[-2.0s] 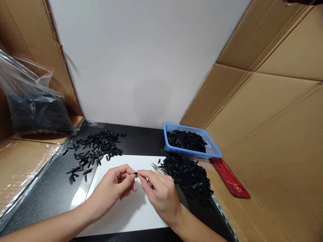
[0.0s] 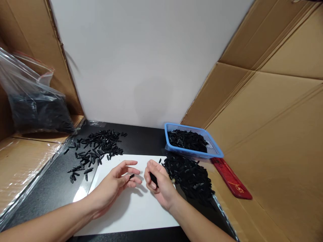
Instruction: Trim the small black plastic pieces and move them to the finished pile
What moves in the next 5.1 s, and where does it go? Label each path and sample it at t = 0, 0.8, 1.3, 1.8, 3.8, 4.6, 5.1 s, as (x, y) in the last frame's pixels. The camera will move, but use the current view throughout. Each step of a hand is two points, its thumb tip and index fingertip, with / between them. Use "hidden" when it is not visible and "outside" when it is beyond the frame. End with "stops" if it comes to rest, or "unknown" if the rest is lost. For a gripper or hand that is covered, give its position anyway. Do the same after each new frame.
small black plastic piece: (132, 176) (136, 174) (138, 178) (142, 178) hidden hidden hidden
handful of small black plastic pieces: hidden hidden hidden hidden (129, 173) (132, 177) (129, 180)
left hand: (133, 172)/(137, 164) (120, 155)/(124, 152) (117, 154)/(121, 157) (115, 157)/(116, 159) (132, 171)/(133, 168) (143, 173)/(139, 176) (145, 173)/(143, 185)
right hand: (148, 161)/(148, 171) (139, 171)/(137, 173) (141, 177)/(139, 175) (141, 172)/(144, 176) unknown

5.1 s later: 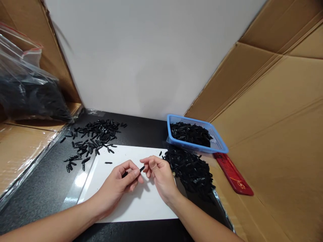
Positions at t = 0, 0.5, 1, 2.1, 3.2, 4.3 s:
handful of small black plastic pieces: (126, 173) (128, 168) (126, 168) (124, 171) (128, 165) (127, 169)
left hand: (142, 167)/(140, 178) (138, 166)/(139, 162) (135, 164)/(135, 161) (138, 164)/(134, 168) (135, 158)/(135, 167) (135, 158)/(136, 172)
right hand: (149, 159)/(141, 164) (143, 163)/(143, 164) (144, 164)/(142, 163) (136, 168)/(138, 171) (145, 159)/(143, 164) (145, 161)/(142, 161)

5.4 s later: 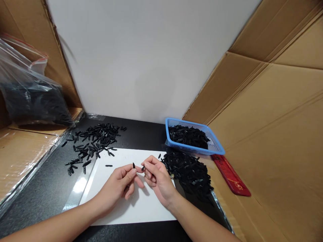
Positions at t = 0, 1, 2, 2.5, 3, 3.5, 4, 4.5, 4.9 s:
handful of small black plastic pieces: (133, 167) (131, 175) (126, 162) (127, 163) (127, 165) stops
bunch of small black plastic pieces: hidden hidden (149, 171) (147, 178) (147, 179) (156, 168) hidden hidden hidden
left hand: (139, 167)/(142, 179) (139, 175)/(143, 166) (136, 157)/(138, 154) (145, 176)/(152, 169) (142, 178)/(145, 182) (142, 165)/(139, 170) (143, 164)/(143, 171) (142, 164)/(138, 174) (141, 164)/(136, 175)
right hand: (144, 163)/(146, 168) (146, 162)/(141, 164) (157, 150)/(141, 159) (162, 153)/(139, 158) (159, 159)/(138, 157) (143, 168)/(143, 172) (159, 157)/(158, 162) (148, 167)/(144, 167) (145, 167)/(142, 166)

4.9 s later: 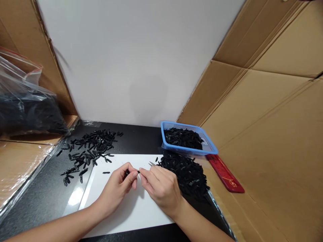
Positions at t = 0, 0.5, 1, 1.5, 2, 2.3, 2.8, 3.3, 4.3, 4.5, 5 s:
handful of small black plastic pieces: (127, 173) (129, 173) (129, 177) (127, 175) (126, 174) (126, 175) (130, 179) (128, 175) (134, 173) (136, 175) (136, 171)
bunch of small black plastic pieces: hidden hidden (162, 161) hidden hidden hidden hidden hidden hidden (153, 175) hidden
left hand: (139, 169)/(135, 181) (141, 171)/(136, 184) (140, 173)/(136, 187) (140, 170)/(135, 185) (138, 169)/(134, 184) (139, 170)/(134, 184) (142, 173)/(136, 190) (140, 170)/(135, 185) (140, 175)/(146, 166) (143, 178)/(145, 162) (142, 170)/(145, 163)
right hand: (143, 173)/(140, 171) (151, 167)/(147, 174) (159, 159)/(156, 162) (146, 174)/(140, 174) (146, 173)/(141, 175) (145, 173)/(141, 176) (160, 159)/(157, 160) (147, 174)/(143, 174) (158, 159)/(155, 165) (139, 172)/(139, 176) (142, 168)/(140, 173)

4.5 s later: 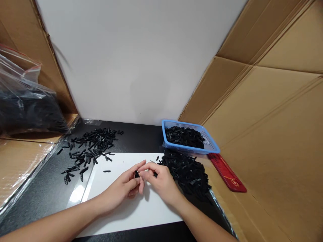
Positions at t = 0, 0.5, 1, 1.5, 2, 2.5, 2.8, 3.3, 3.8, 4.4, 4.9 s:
handful of small black plastic pieces: (137, 174) (137, 170) (137, 171) (137, 164) hidden hidden hidden hidden hidden hidden hidden
small black plastic piece: hidden hidden hidden hidden hidden hidden hidden hidden hidden (136, 180) (140, 170)
left hand: (144, 177)/(146, 161) (142, 169)/(146, 162) (142, 170)/(141, 168) (140, 164)/(141, 169) (141, 164)/(141, 176) (143, 170)/(145, 175) (138, 175)/(142, 160) (140, 173)/(138, 152) (137, 178)/(139, 158) (142, 171)/(136, 159) (139, 166)/(135, 159)
right hand: (140, 171)/(140, 175) (143, 166)/(140, 171) (145, 165)/(148, 172) (147, 164)/(144, 166) (151, 160)/(153, 168) (146, 164)/(147, 169) (148, 163)/(146, 165) (138, 173)/(136, 175) (145, 167)/(143, 169) (147, 167)/(146, 167) (150, 162)/(153, 172)

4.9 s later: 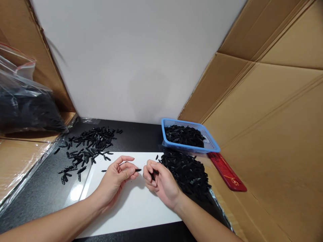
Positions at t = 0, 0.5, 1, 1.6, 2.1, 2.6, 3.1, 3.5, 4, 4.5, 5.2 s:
bunch of small black plastic pieces: (153, 175) (155, 171) (157, 166) (159, 166) hidden hidden hidden hidden hidden hidden hidden
small black plastic piece: (138, 170) (140, 169) (144, 166) (145, 167) (146, 167) (161, 149) hidden hidden hidden hidden hidden
handful of small black plastic pieces: hidden hidden hidden hidden hidden hidden hidden hidden (109, 135) (109, 150) (127, 169)
left hand: (137, 166)/(133, 159) (135, 162)/(136, 170) (150, 222)/(174, 219) (148, 212)/(149, 175) (148, 215)/(148, 174) (165, 220)/(159, 179) outside/(179, 194) (175, 229)/(182, 203) (111, 141)/(112, 134) (110, 153)/(110, 157) (132, 159)/(134, 168)
right hand: (149, 162)/(151, 172) (143, 166)/(146, 170) (147, 164)/(145, 164) (147, 164)/(146, 164) (150, 164)/(148, 164) (167, 148)/(162, 147) (178, 129)/(177, 131) (175, 133)/(171, 133) (153, 157)/(147, 159) (136, 178)/(129, 180) (131, 171)/(132, 169)

